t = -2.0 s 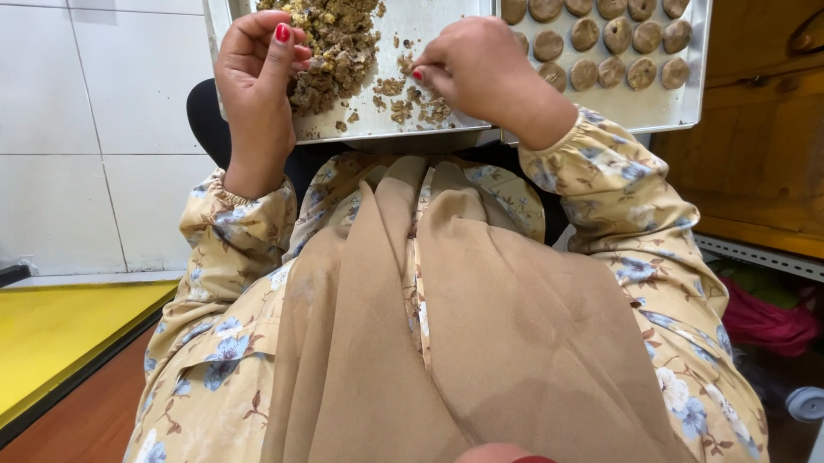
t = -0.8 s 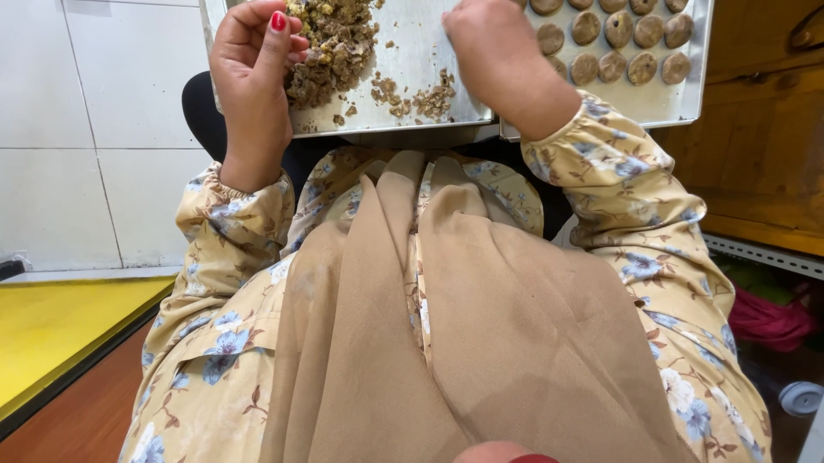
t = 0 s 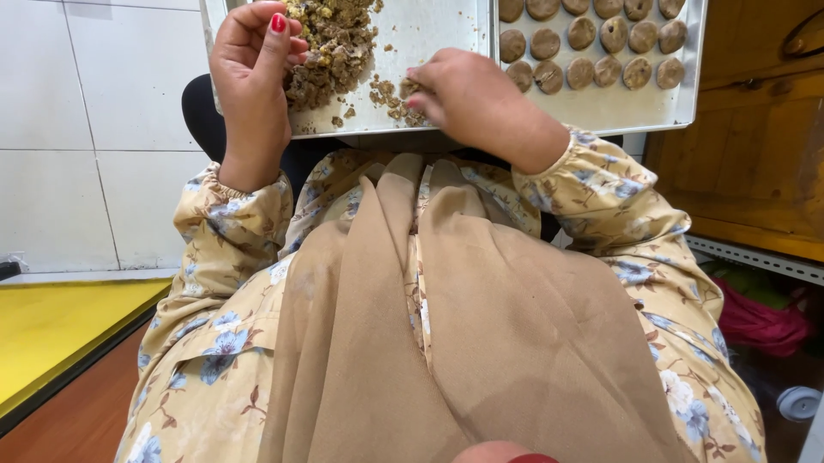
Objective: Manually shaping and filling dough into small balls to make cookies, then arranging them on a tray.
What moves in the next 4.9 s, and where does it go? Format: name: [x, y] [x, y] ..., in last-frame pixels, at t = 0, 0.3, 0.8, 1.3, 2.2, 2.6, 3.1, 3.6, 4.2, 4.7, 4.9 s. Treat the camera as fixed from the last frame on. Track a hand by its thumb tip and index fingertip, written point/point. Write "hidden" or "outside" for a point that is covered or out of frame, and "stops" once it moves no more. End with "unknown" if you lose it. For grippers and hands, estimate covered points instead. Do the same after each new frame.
brown cookie dough piece: [412, 90] [399, 86] [438, 29] [450, 29] [440, 19] [380, 51] [379, 70] [410, 45] [390, 61] [376, 71] [419, 43]
right hand: [408, 113]/[409, 101] [407, 88]/[400, 88] [428, 3]/[414, 22] outside/[440, 36] outside/[425, 28] [386, 57]/[387, 67] [378, 78]/[377, 74] [414, 22]/[408, 38] [394, 122]/[362, 92] [376, 80]/[372, 82] [423, 6]/[405, 36]

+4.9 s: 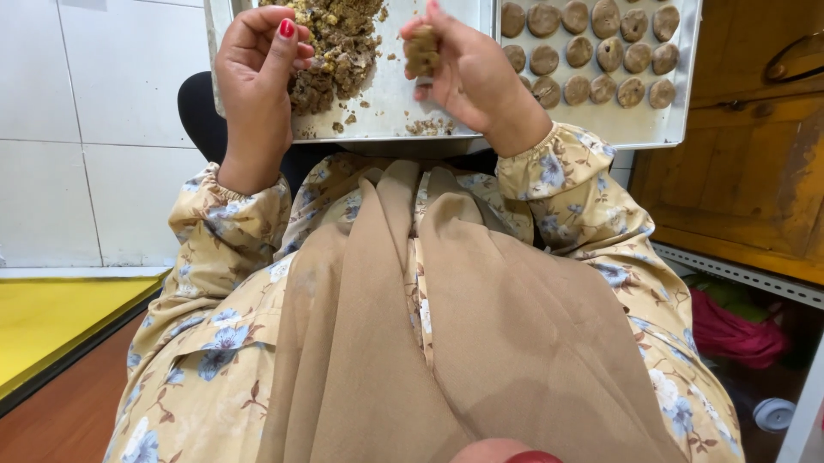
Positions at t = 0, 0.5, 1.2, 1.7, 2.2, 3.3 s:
brown cookie dough piece: [422, 51] [461, 44] [470, 34] [453, 63] hidden [450, 59]
right hand: [428, 16]/[409, 44] [440, 8]/[456, 36] outside/[461, 34] [440, 18]/[407, 26] [454, 4]/[436, 23] [447, 11]/[421, 34]

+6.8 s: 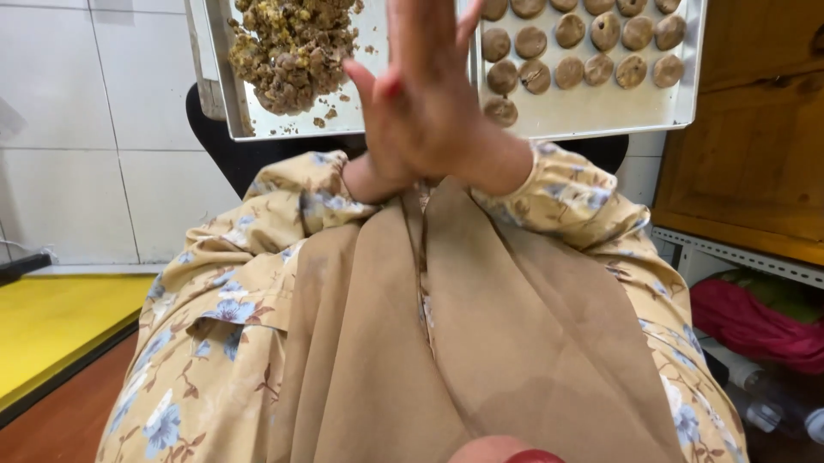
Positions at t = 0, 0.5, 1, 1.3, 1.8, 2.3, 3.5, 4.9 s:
brown cookie dough piece: hidden [411, 114] [410, 95] [410, 109] [409, 121] [412, 119] [412, 120] [412, 113]
left hand: [334, 76]/outside [269, 80]/outside [407, 31]/outside [340, 46]/outside [309, 60]/outside [309, 73]/outside [310, 59]/outside [305, 62]/outside
right hand: [386, 70]/outside [414, 62]/outside [445, 61]/outside [390, 118]/[380, 69] [410, 108]/[405, 71] [399, 114]/[402, 79] [417, 103]/[410, 71] [408, 119]/[412, 77]

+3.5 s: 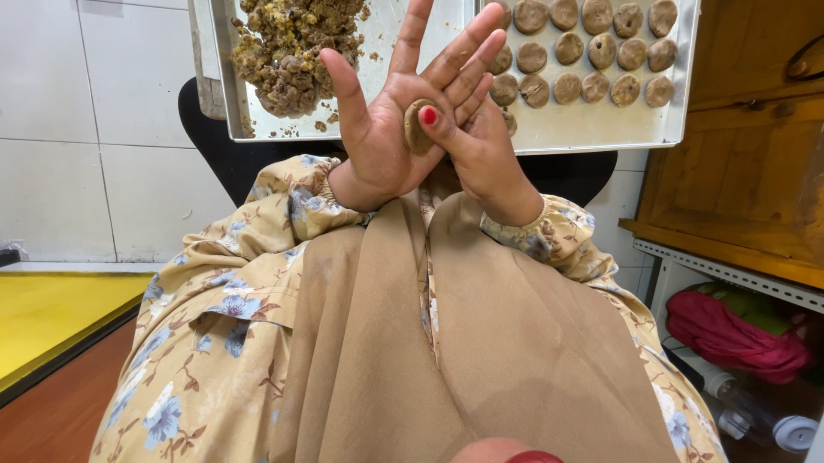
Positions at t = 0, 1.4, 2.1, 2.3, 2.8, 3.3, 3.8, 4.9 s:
brown cookie dough piece: [420, 126] [420, 118] [555, 107] [546, 119] [548, 123] [544, 121] [531, 126] [531, 126]
left hand: [321, 59]/outside [313, 62]/outside [264, 53]/[275, 3] [256, 56]/outside [220, 39]/outside [209, 38]/outside [180, 43]/[235, 14] [196, 49]/[255, 25]
right hand: [426, 109]/[418, 76] [415, 124]/[421, 83] [555, 103]/[565, 94] [548, 115]/[554, 112] [558, 121]/[557, 116] [534, 121]/[553, 108] [375, 107]/[382, 67] [343, 83]/[343, 58]

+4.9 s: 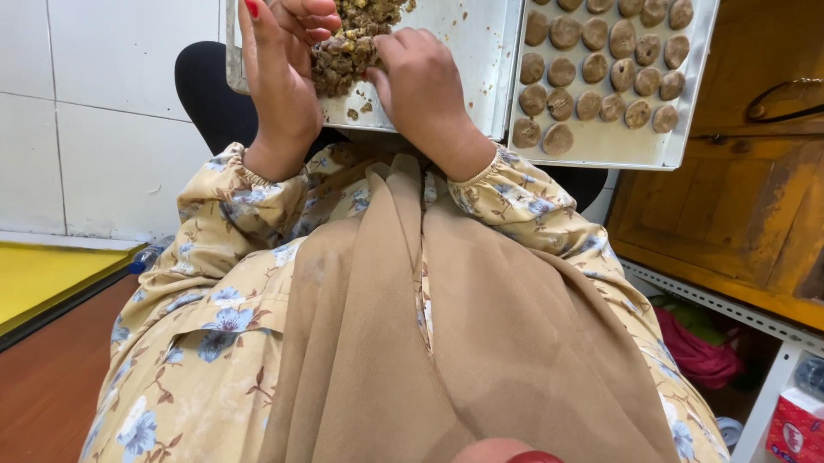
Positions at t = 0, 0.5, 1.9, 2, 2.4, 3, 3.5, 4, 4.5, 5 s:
brown cookie dough piece: [372, 57] [424, 61] [440, 57] [447, 69] [455, 79] [463, 41] [445, 58] [388, 58] [408, 54] [451, 61]
left hand: [252, 17]/[310, 0] [255, 19]/outside [263, 12]/outside [265, 10]/outside [263, 10]/outside [265, 8]/outside [262, 8]/outside [262, 9]/outside [262, 12]/outside [263, 9]/[308, 1]
right hand: [371, 73]/[377, 47] [416, 76]/[419, 50] [441, 40]/[433, 30] [449, 46]/[431, 23] [448, 42]/[429, 20] [469, 32]/[454, 19] [458, 36]/[430, 32] [384, 67]/[385, 64] [412, 66]/[404, 59] [477, 24]/[456, 50]

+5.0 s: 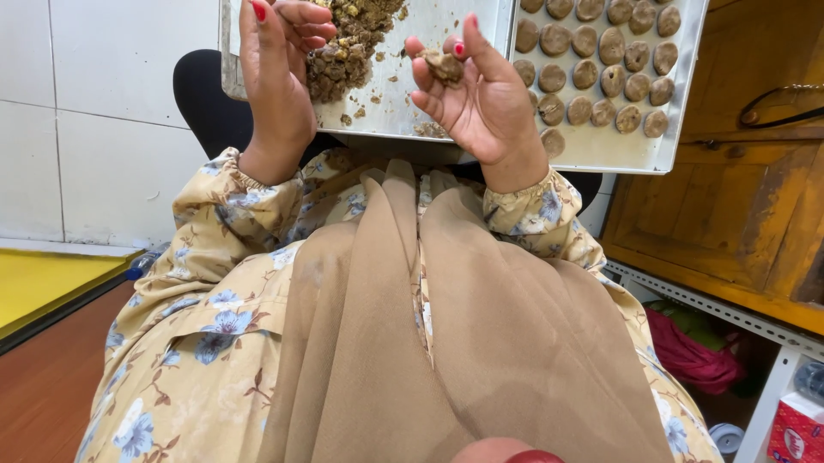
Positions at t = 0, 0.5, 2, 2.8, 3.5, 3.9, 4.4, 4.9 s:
brown cookie dough piece: [443, 66] [478, 87] [462, 78] [477, 88] [470, 49] [479, 81] [484, 89] hidden
left hand: [257, 16]/[302, 9] [258, 15]/[300, 3] [257, 18]/outside [256, 21]/outside [258, 19]/outside [269, 15]/outside [277, 14]/outside [406, 44]/outside
right hand: [468, 29]/[448, 55] [487, 18]/[448, 48] [470, 46]/[442, 71] [474, 44]/[453, 18] [490, 36]/[452, 28] [489, 51]/[466, 40] [496, 35]/[459, 38] [424, 110]/[415, 18]

